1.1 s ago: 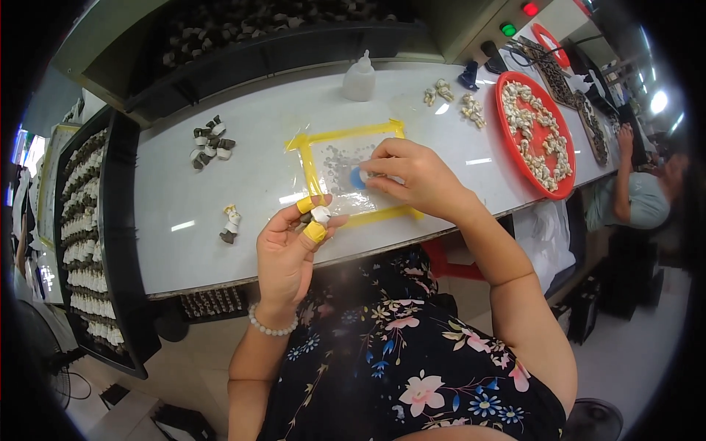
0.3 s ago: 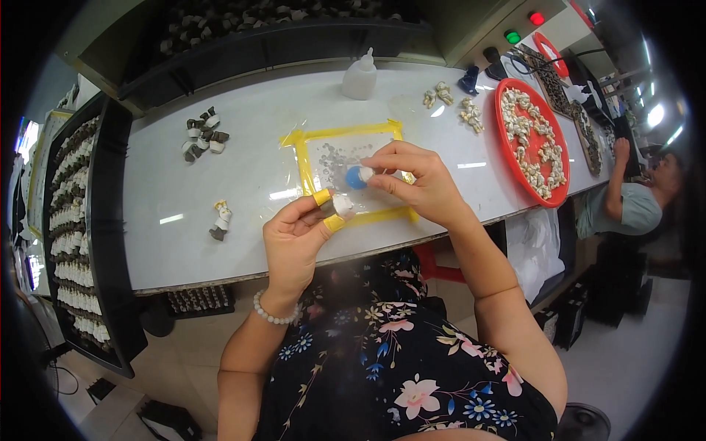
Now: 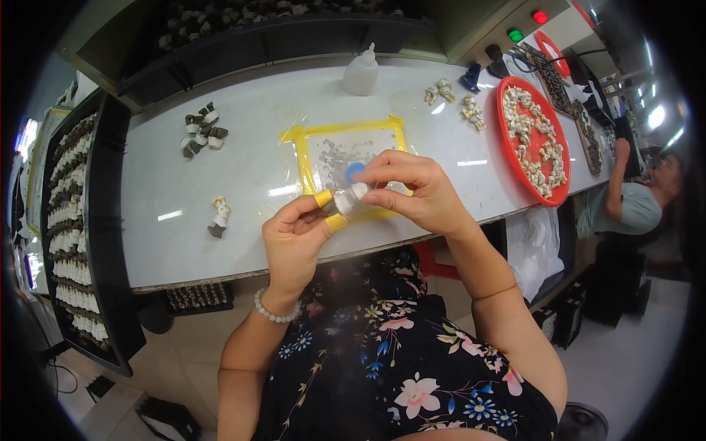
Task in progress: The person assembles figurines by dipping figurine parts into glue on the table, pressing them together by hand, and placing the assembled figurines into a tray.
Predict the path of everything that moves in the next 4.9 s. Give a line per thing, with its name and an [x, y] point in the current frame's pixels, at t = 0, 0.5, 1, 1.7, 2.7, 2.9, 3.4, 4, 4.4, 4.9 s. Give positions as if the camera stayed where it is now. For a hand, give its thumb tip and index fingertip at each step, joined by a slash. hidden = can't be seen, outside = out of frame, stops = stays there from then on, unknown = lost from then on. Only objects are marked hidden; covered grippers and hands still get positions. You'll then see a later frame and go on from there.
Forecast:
dark and white figurine lower body: [340, 203] [337, 210] [263, 241] [225, 230] stops
white and gold figurine upper body: [360, 192] [352, 205] [272, 224] [231, 210] stops
dark and white figurine lower body: [190, 149] [190, 149] [190, 149] [190, 149] [279, 211] [303, 208] [329, 204] [336, 210] [331, 226] [254, 242]
white and gold figurine upper body: [430, 96] [430, 96] [430, 96] [423, 130] [363, 174] [361, 173] [366, 176] [352, 205] [350, 219] [254, 225]
left hand: [336, 219]/[330, 193] [336, 222]/[333, 202] [262, 252]/[257, 240] [198, 210]/[179, 194] [284, 218]/[287, 184] [302, 217]/[311, 194] [326, 216]/[321, 195] [333, 221]/[328, 207] [330, 242]/[322, 227] [264, 252]/[252, 247]
right hand: [367, 201]/[356, 179] [362, 214]/[349, 193] [443, 95]/[448, 86] [434, 144]/[429, 130] [375, 179]/[361, 168] [373, 177]/[358, 167] [376, 186]/[360, 167] [364, 213]/[344, 193] [383, 212]/[366, 196] [473, 115]/[471, 108]

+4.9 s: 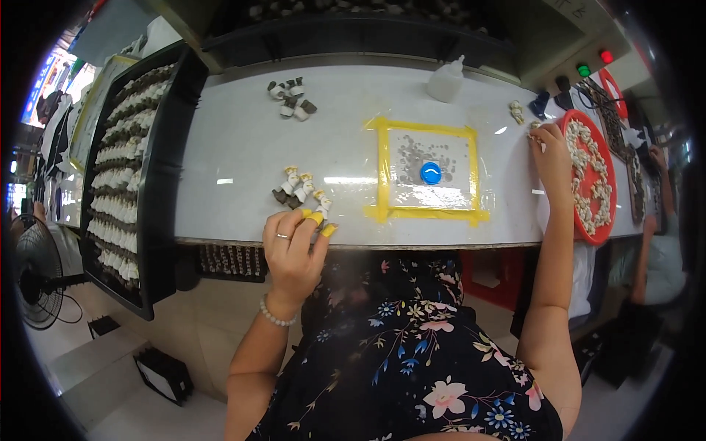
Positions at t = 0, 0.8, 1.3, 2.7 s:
dark and white figurine lower body: [317, 217] [306, 204] hidden [310, 196]
white and gold figurine upper body: [322, 201] [315, 189] hidden [316, 182]
dark and white figurine lower body: [288, 107] [288, 107] [288, 107] [406, 200]
white and gold figurine upper body: [536, 131] [522, 145] [489, 161] [482, 179]
left hand: [323, 230]/[314, 222] [316, 204]/[303, 196] [272, 160]/[259, 134] [406, 212]/[409, 189]
right hand: [535, 139]/[534, 133] [524, 148]/[527, 141] [492, 177]/[494, 168] [489, 189]/[489, 174]

